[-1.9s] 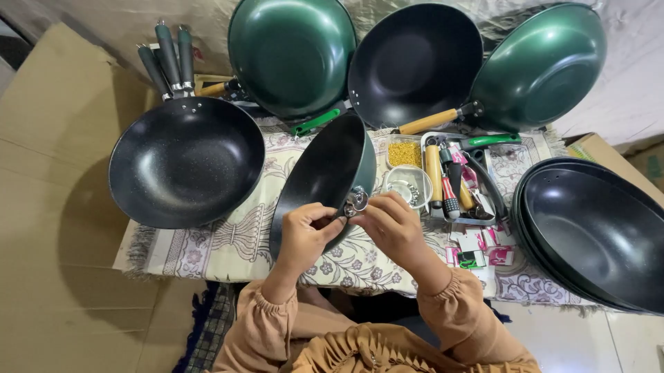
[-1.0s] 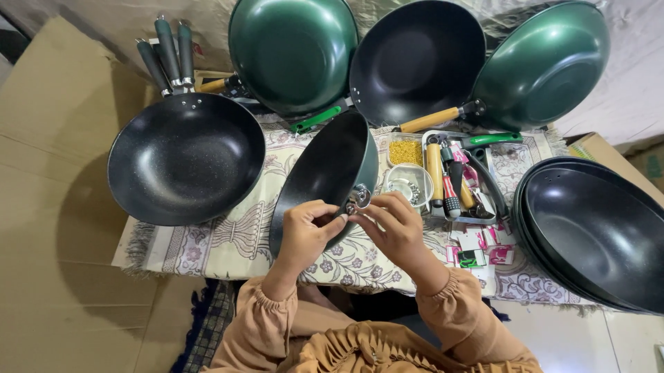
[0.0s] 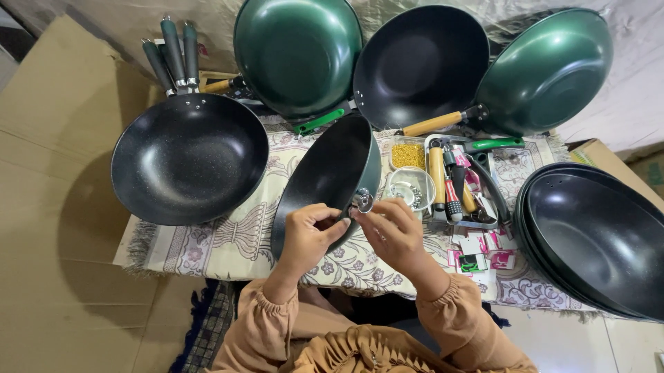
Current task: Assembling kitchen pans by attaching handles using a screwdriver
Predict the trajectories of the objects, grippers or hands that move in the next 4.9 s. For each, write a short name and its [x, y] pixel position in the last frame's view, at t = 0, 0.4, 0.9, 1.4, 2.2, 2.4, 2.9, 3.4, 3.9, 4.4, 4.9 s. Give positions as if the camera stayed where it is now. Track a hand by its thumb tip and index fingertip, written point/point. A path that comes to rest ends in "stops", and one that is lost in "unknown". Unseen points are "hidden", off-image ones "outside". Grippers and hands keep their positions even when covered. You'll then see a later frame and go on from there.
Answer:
left hand: [349, 221]/[346, 223] [348, 221]/[345, 222] [350, 224]/[346, 214] [350, 227]/[347, 210] [348, 226]/[346, 209] [348, 227]/[347, 209] [349, 231]/[348, 213] stops

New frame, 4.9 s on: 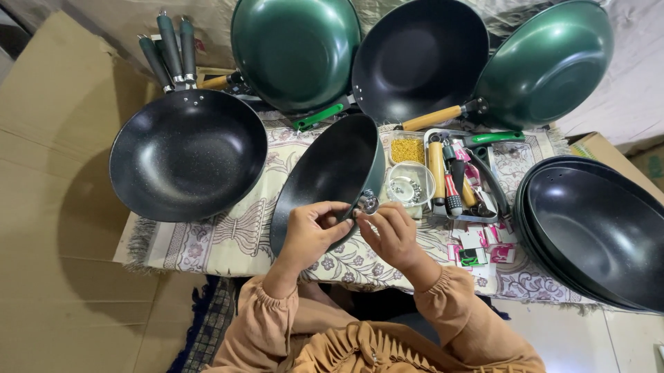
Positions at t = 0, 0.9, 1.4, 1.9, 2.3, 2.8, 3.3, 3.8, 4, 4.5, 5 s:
black wok with green exterior and metal handle bracket: [327, 183] [329, 184] [335, 186] [335, 190] [330, 197] stops
left hand: [351, 227]/[349, 210] [353, 226]/[350, 213] [372, 229]/[370, 215] [392, 222]/[392, 202] [400, 221]/[396, 195] [369, 180]/[385, 165] [336, 161]/[344, 125] [323, 158]/[330, 130] [324, 157]/[328, 130] [324, 158]/[325, 131] [313, 157]/[318, 131]
right hand: [360, 214]/[362, 212] [360, 214]/[362, 210] [381, 211]/[391, 194] [400, 202]/[397, 196] [404, 201]/[400, 189] [393, 199]/[398, 181] [392, 181]/[397, 166] [388, 176]/[391, 160] [389, 179]/[394, 164] [392, 182]/[396, 172] [389, 169]/[393, 162]

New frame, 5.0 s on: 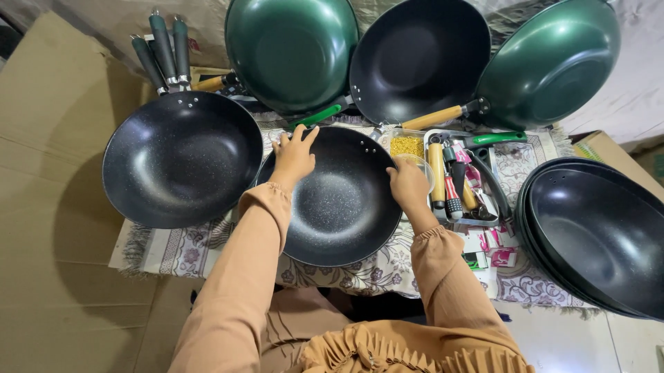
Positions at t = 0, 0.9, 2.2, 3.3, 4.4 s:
black wok with green exterior and metal handle bracket: [330, 197] [330, 204] [326, 211] [326, 212] [332, 216]
clear round plastic cup of screws: [417, 172] [417, 172] [412, 171] [382, 124] [370, 131]
left hand: [312, 158]/[316, 131] [284, 146]/[284, 148] [386, 164]/[388, 152] [369, 138]/[370, 126] [332, 163]/[333, 138]
right hand: [389, 170]/[393, 162] [380, 166]/[385, 156] [429, 174]/[429, 166] [398, 136]/[406, 130] [383, 178]/[386, 169]

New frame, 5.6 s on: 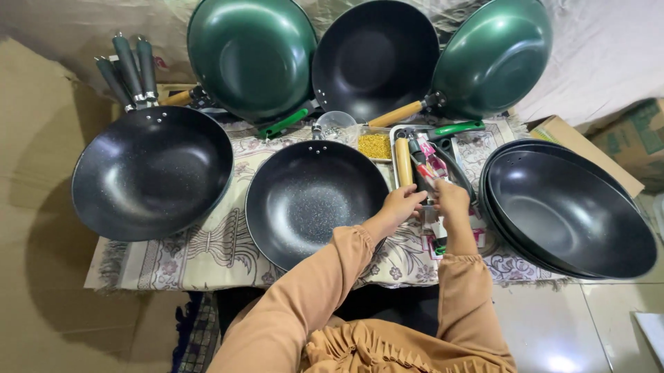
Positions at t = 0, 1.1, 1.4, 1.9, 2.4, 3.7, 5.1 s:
red and white screwdriver: [426, 177] [287, 185] [286, 183] [284, 184] stops
left hand: [427, 193]/[416, 188] [316, 186]/[315, 184] [315, 187]/[312, 185] [314, 186]/[311, 184] [316, 187]/[313, 183] [308, 183]/[309, 182] [315, 184]/[310, 180]
right hand: [435, 184]/[435, 189] [309, 199]/[312, 194] [310, 200]/[313, 194] [311, 201]/[312, 194] [311, 200]/[308, 197] [303, 201]/[309, 191] [308, 200]/[314, 188]

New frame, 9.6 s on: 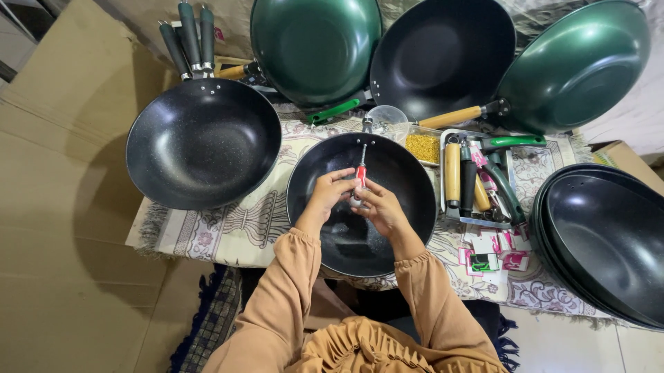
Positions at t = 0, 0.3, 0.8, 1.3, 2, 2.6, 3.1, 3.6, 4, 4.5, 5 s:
left hand: [360, 180]/[353, 169] [357, 177]/[354, 173] [358, 176]/[354, 172] [356, 176]/[354, 173] [360, 180]/[356, 175] [358, 173]/[355, 175] [353, 174]/[358, 179] [362, 181]/[363, 189] [363, 183]/[366, 187] [367, 184]/[365, 183] [366, 188]/[364, 180]

